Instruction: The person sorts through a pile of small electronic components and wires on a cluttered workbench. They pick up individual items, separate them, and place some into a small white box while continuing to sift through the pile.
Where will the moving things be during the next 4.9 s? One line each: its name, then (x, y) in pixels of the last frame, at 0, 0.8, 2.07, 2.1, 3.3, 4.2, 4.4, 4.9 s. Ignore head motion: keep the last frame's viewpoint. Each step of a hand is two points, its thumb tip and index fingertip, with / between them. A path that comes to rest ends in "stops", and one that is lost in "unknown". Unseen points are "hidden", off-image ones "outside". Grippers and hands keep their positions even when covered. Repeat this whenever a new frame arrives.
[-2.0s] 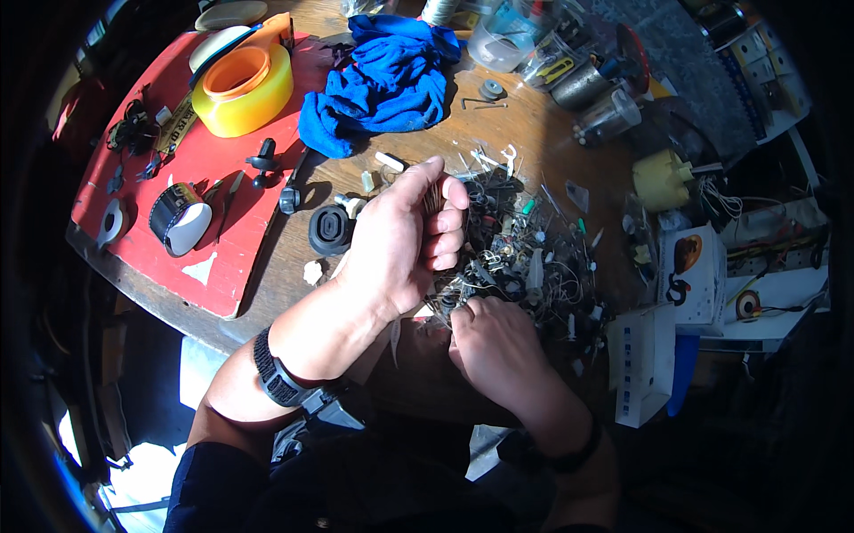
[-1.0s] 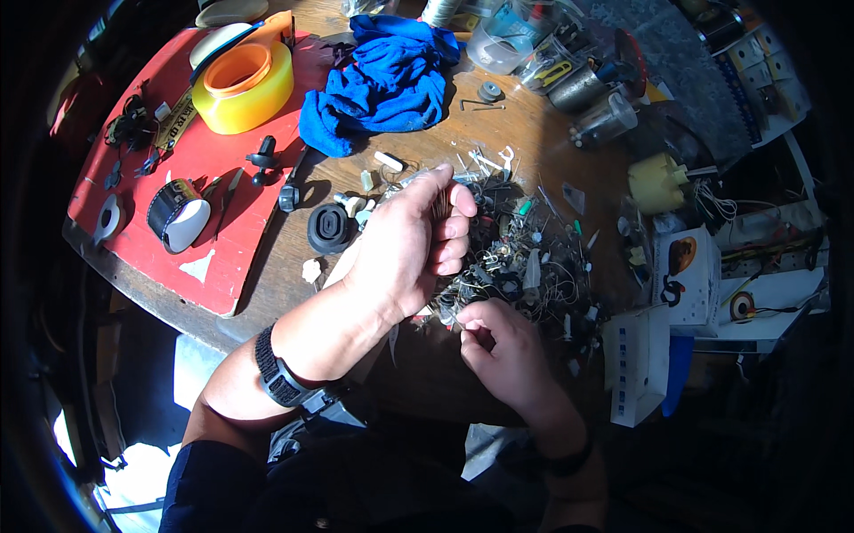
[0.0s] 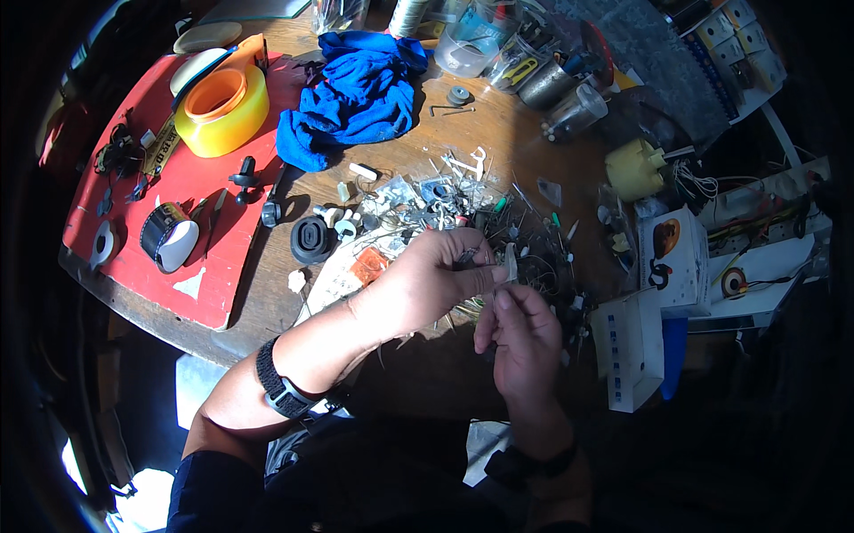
bundle of thin metal needles: (467, 259) (430, 232) (440, 246) (440, 245) (484, 306) (465, 275) (464, 277) (476, 302)
single metal needle: hidden hidden (507, 312) (506, 314) hidden (473, 334) (477, 330) hidden
left hand: (500, 265)/(487, 274) (437, 193)/(442, 218) (450, 208)/(452, 234) (450, 208)/(452, 234) (504, 320)/(499, 320) (492, 292)/(482, 292) (490, 296)/(481, 294) (497, 320)/(496, 320)
right hand: (492, 303)/(487, 302) (476, 321)/(482, 319) (492, 335)/(503, 327) (490, 336)/(502, 329) (483, 338)/(492, 329) (484, 334)/(485, 328) (494, 335)/(488, 327) (481, 335)/(477, 332)

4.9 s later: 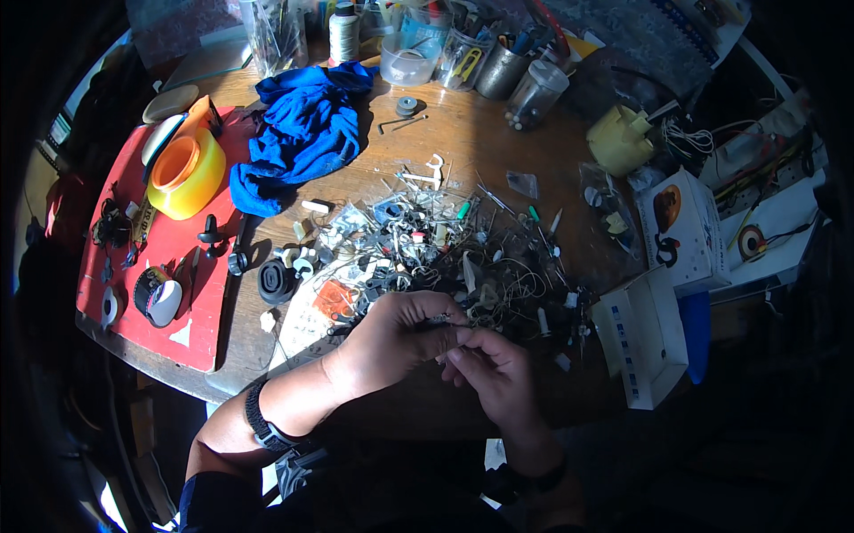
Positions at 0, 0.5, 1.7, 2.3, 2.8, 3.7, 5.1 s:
bundle of thin metal needles: (438, 321) (455, 335) (454, 331) (456, 336) (456, 337) (457, 332) (442, 309)
small bunch of metal needles: hidden hidden hidden hidden hidden (483, 343) (481, 321)
left hand: (463, 338)/(463, 337) (475, 355)/(475, 340) (472, 336)/(473, 336) (475, 339)/(470, 348) (474, 339)/(471, 346) (475, 338)/(475, 341) (447, 318)/(460, 282)
right hand: (452, 353)/(448, 351) (457, 366)/(454, 365) (467, 365)/(461, 367) (484, 354)/(487, 340) (481, 355)/(484, 337) (476, 359)/(477, 354) (479, 329)/(471, 323)

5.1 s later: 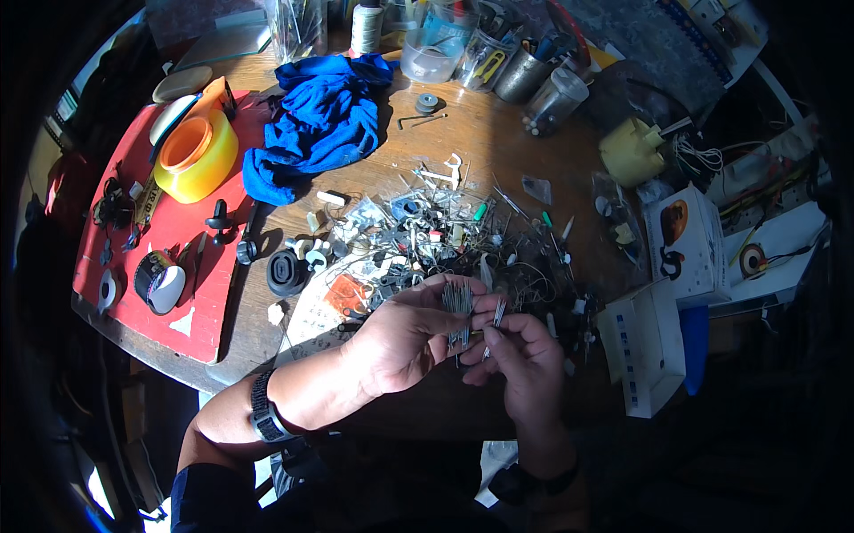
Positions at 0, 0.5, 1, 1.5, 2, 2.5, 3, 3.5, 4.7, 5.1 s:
bundle of thin metal needles: (458, 309) (454, 313) (453, 318) (455, 318) (455, 321) (455, 321) (456, 324) (453, 342) (452, 350) (453, 353)
small bunch of metal needles: (495, 324) (482, 324) (482, 325) (484, 325) (482, 324) (474, 323) (481, 325) (484, 326) (485, 321) (491, 322)
left hand: (463, 319)/(476, 283) (468, 321)/(476, 288) (472, 321)/(477, 295) (469, 325)/(478, 301) (474, 311)/(479, 293) (468, 318)/(480, 295) (463, 320)/(478, 301) (480, 318)/(481, 315) (478, 322)/(480, 326) (480, 328)/(483, 329)
right hand: (493, 331)/(484, 325) (480, 337)/(474, 327) (475, 338)/(471, 330) (477, 337)/(471, 332) (477, 337)/(473, 333) (471, 336)/(471, 329) (480, 333)/(478, 333) (480, 335)/(479, 335) (487, 332)/(485, 336) (488, 335)/(488, 339)

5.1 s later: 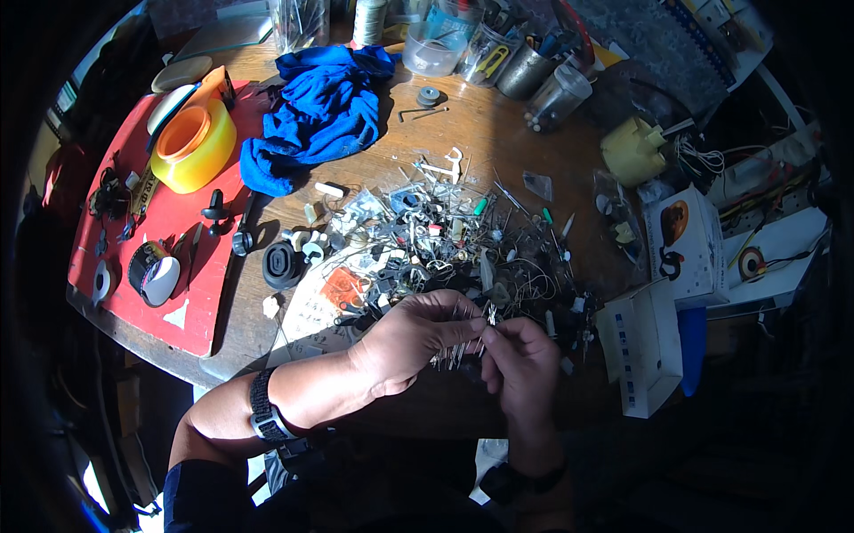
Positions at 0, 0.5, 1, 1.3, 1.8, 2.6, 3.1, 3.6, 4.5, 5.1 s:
bundle of thin metal needles: (451, 349) (446, 360) (439, 366) (440, 360) (448, 322) (454, 325) (456, 323) (457, 323) (452, 324) (445, 314)
small bunch of metal needles: (490, 318) (516, 329) (510, 326) (507, 324) (502, 320) (483, 323) (486, 320) (475, 323) (473, 325) (485, 331)
left hand: (479, 324)/(482, 325) (485, 329)/(486, 334) (487, 333)/(489, 343) (481, 320)/(488, 339) (443, 275)/(473, 275) (458, 302)/(474, 275) (464, 324)/(481, 274) (466, 332)/(489, 276) (467, 329)/(488, 276) (458, 310)/(473, 265)
right hand: (487, 331)/(487, 336) (506, 336)/(510, 334) (492, 350)/(497, 337) (496, 349)/(500, 337) (504, 330)/(492, 327) (485, 328)/(473, 321) (487, 326)/(477, 320) (479, 331)/(471, 324) (471, 336)/(461, 334) (488, 335)/(470, 328)

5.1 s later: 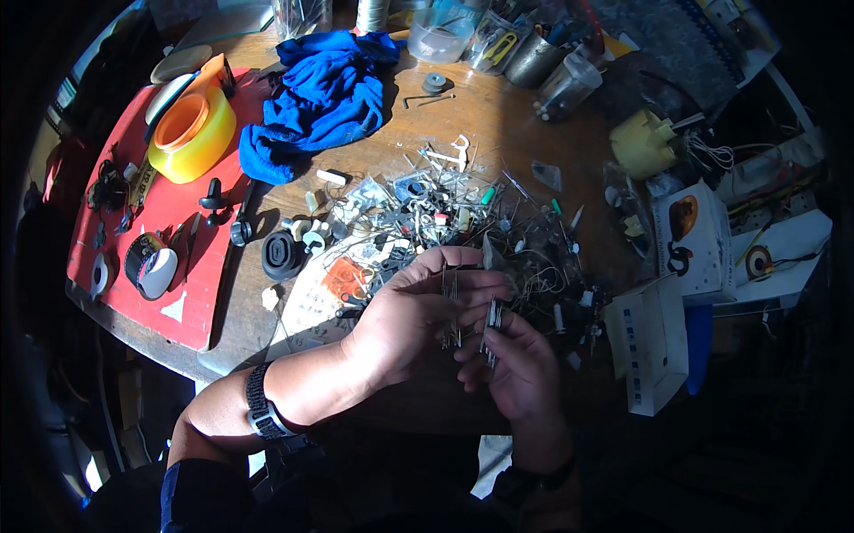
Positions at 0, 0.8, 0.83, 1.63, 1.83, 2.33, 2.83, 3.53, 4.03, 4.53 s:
bundle of thin metal needles: (451, 306) (452, 314) (451, 314) (449, 311) (439, 327) hidden hidden hidden hidden hidden
small bunch of metal needles: (492, 325) (510, 320) (509, 320) (503, 341) (502, 340) (493, 324) (487, 340) (489, 349) (485, 349) (496, 328)
left hand: (465, 303)/(480, 256) (447, 251)/(484, 260) (447, 251)/(485, 260) (445, 254)/(481, 263) (462, 275)/(475, 282) (475, 342)/(476, 335) (482, 332)/(484, 328) (483, 341)/(496, 333) (479, 328)/(479, 328) (486, 371)/(502, 361)
right hand: (495, 330)/(477, 321) (505, 322)/(493, 325) (505, 322)/(492, 325) (524, 312)/(492, 344) (537, 307)/(487, 331) (523, 312)/(463, 310) (517, 316)/(469, 315) (526, 315)/(478, 318) (519, 314)/(467, 331) (521, 309)/(475, 309)

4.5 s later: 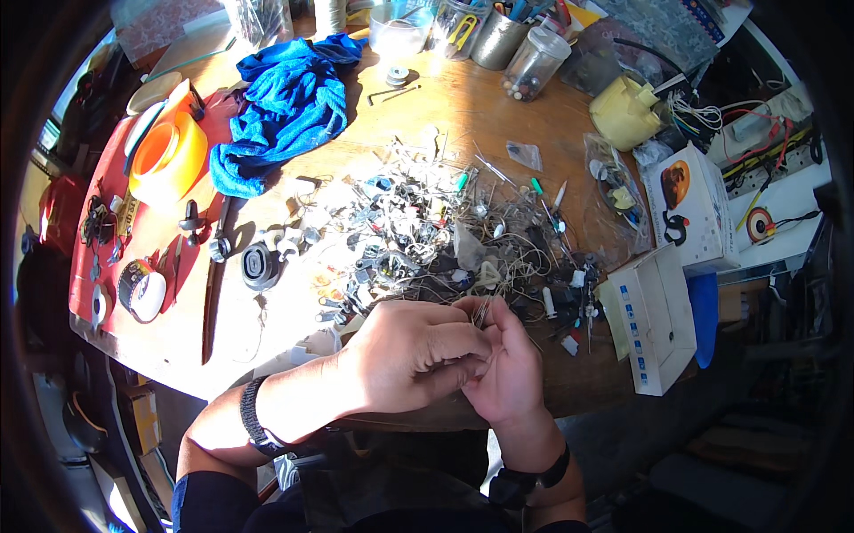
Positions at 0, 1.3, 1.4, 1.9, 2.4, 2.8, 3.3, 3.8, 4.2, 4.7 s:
bundle of thin metal needles: hidden hidden hidden hidden hidden hidden (418, 332) (416, 356) stops
small bunch of metal needles: (480, 318) (461, 347) (461, 347) (482, 335) (489, 339) (489, 339) (493, 327) stops
single metal needle: hidden hidden hidden hidden hidden hidden (462, 321) (466, 299) stops
left hand: (469, 364)/(483, 353) (466, 330)/(466, 327) (466, 326)/(463, 326) (468, 317)/(466, 317) (468, 318)/(463, 323) (468, 314)/(464, 317) (463, 306)/(470, 299) (453, 305)/(459, 295) (452, 308)/(462, 300) (454, 307)/(466, 299)
right hand: (505, 296)/(457, 301) (453, 354)/(431, 335) (453, 356)/(431, 334) (470, 345)/(457, 334) (472, 341)/(464, 336) (472, 340)/(462, 339) (472, 332)/(468, 325) (466, 326)/(460, 321) (472, 322)/(464, 312) (474, 325)/(460, 314)

